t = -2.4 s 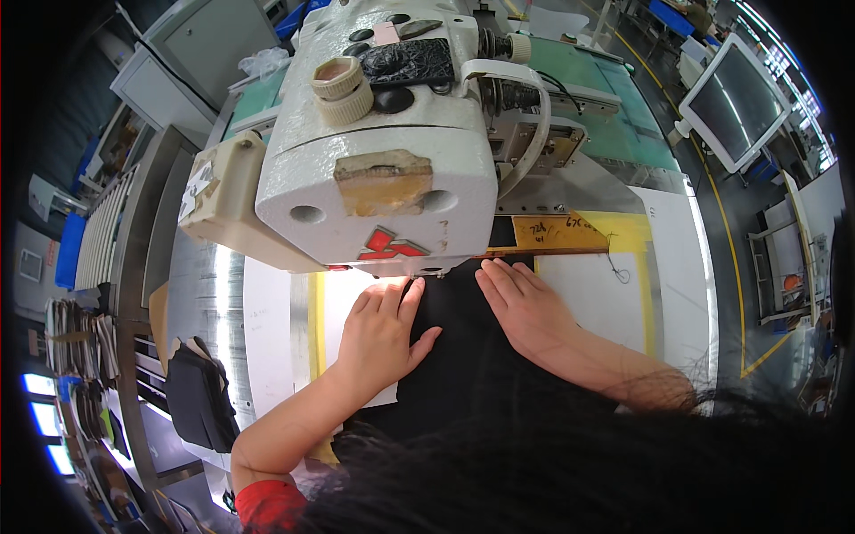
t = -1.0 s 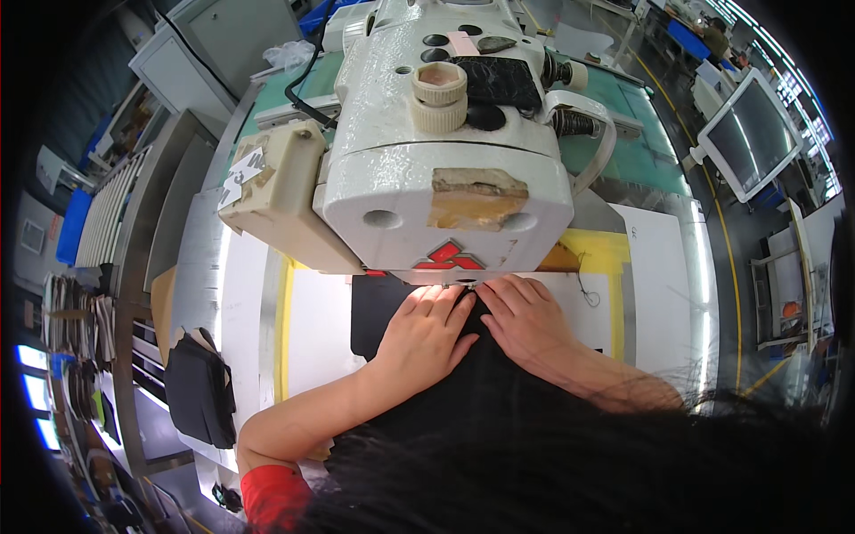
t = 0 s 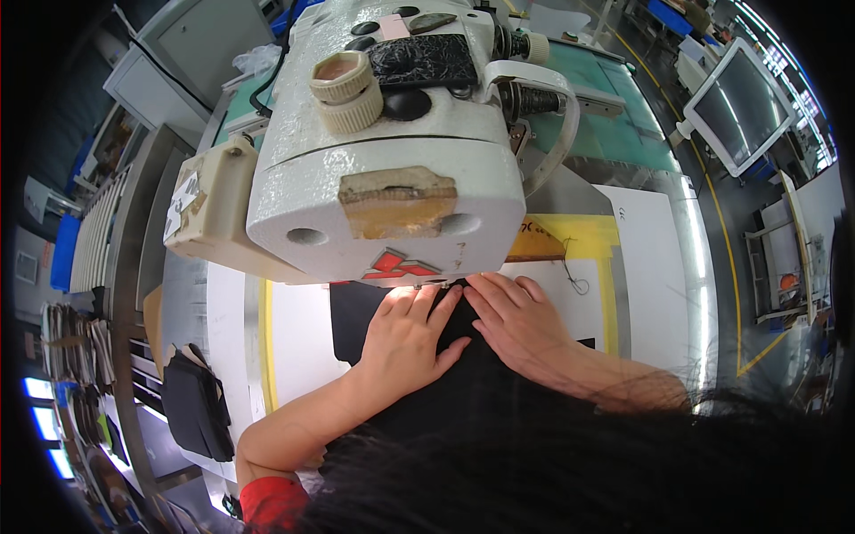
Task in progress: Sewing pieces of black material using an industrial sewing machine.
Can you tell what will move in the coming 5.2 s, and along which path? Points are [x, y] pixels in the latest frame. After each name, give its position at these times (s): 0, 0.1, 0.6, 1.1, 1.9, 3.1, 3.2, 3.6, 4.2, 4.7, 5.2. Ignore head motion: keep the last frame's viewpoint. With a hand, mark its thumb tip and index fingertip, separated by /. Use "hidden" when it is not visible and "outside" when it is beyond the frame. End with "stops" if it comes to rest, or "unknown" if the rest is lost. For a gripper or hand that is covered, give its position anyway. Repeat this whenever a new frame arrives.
black fabric piece with grey reverse: [465, 374] [465, 375] [472, 373] [472, 374] [469, 372] [401, 372] [384, 377] [427, 380] [428, 312] [425, 367] [409, 398]
left hand: [459, 342]/[456, 287] [458, 342]/[455, 286] [465, 346]/[454, 290] [465, 344]/[454, 290] [462, 339]/[450, 290] [344, 378]/[346, 358] [333, 395]/[331, 375] [369, 415]/[369, 387] [484, 432]/[481, 428] [457, 497]/[457, 488] [430, 505]/[434, 498]

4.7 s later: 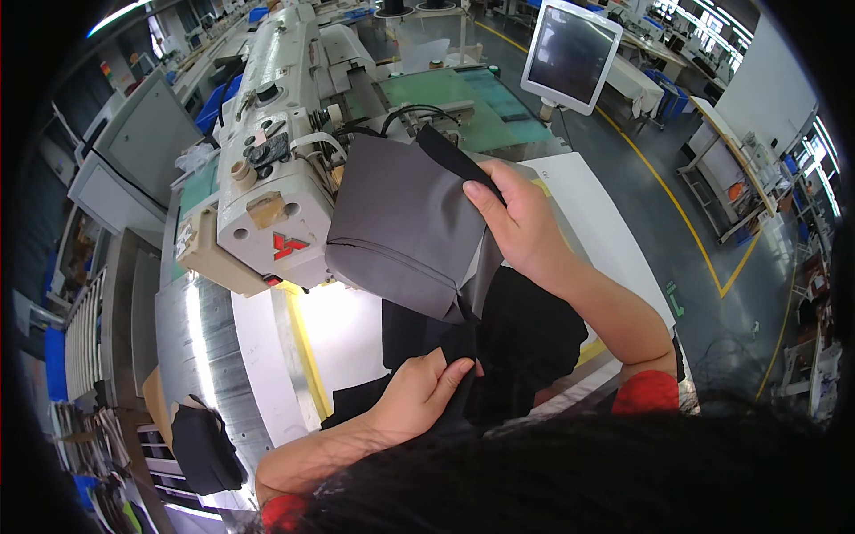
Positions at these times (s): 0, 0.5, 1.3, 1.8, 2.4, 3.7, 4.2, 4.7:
black fabric piece with grey reverse: [414, 240] [412, 275] [469, 416] [470, 413] [471, 407] [480, 396] [488, 396] [476, 393]
black thread snips: hidden hidden hidden hidden hidden [673, 253] [572, 256] [460, 261]
thin metal pen-like tool: hidden hidden hidden hidden [465, 379] [691, 116] [587, 23] [518, 267]
left hand: [470, 359]/[471, 367] [455, 387]/[459, 392] [457, 425]/[443, 436] [450, 460]/[424, 462] [441, 394]/[445, 397] [443, 388]/[441, 376] [435, 385]/[433, 374] [424, 389]/[433, 369]
right hand: [465, 183]/[464, 178] [454, 223]/[450, 206] [482, 444]/[480, 422] [489, 467]/[482, 457] [475, 364]/[465, 351] [684, 138]/[681, 125] [610, 48]/[592, 37] [523, 273]/[519, 252]

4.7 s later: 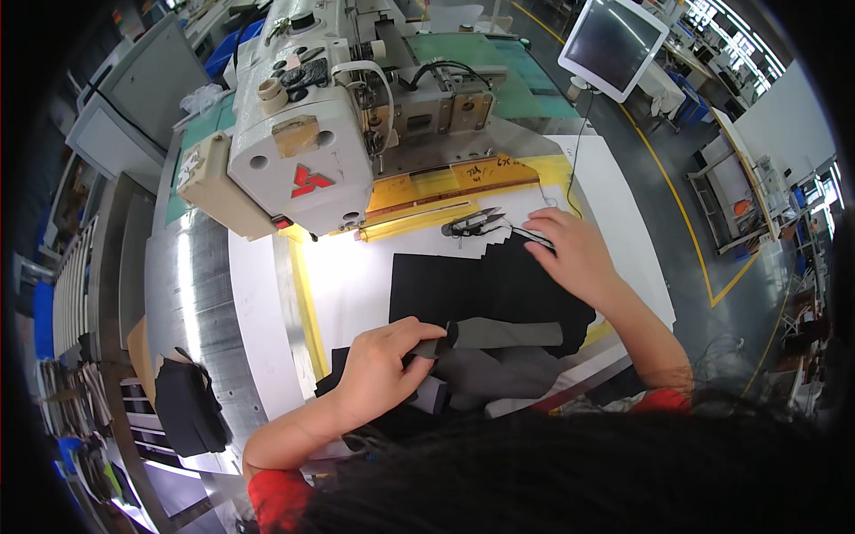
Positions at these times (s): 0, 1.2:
black thread snips: [472, 223] [491, 243]
right hand: [535, 244]/[534, 222] [502, 251]/[492, 236]

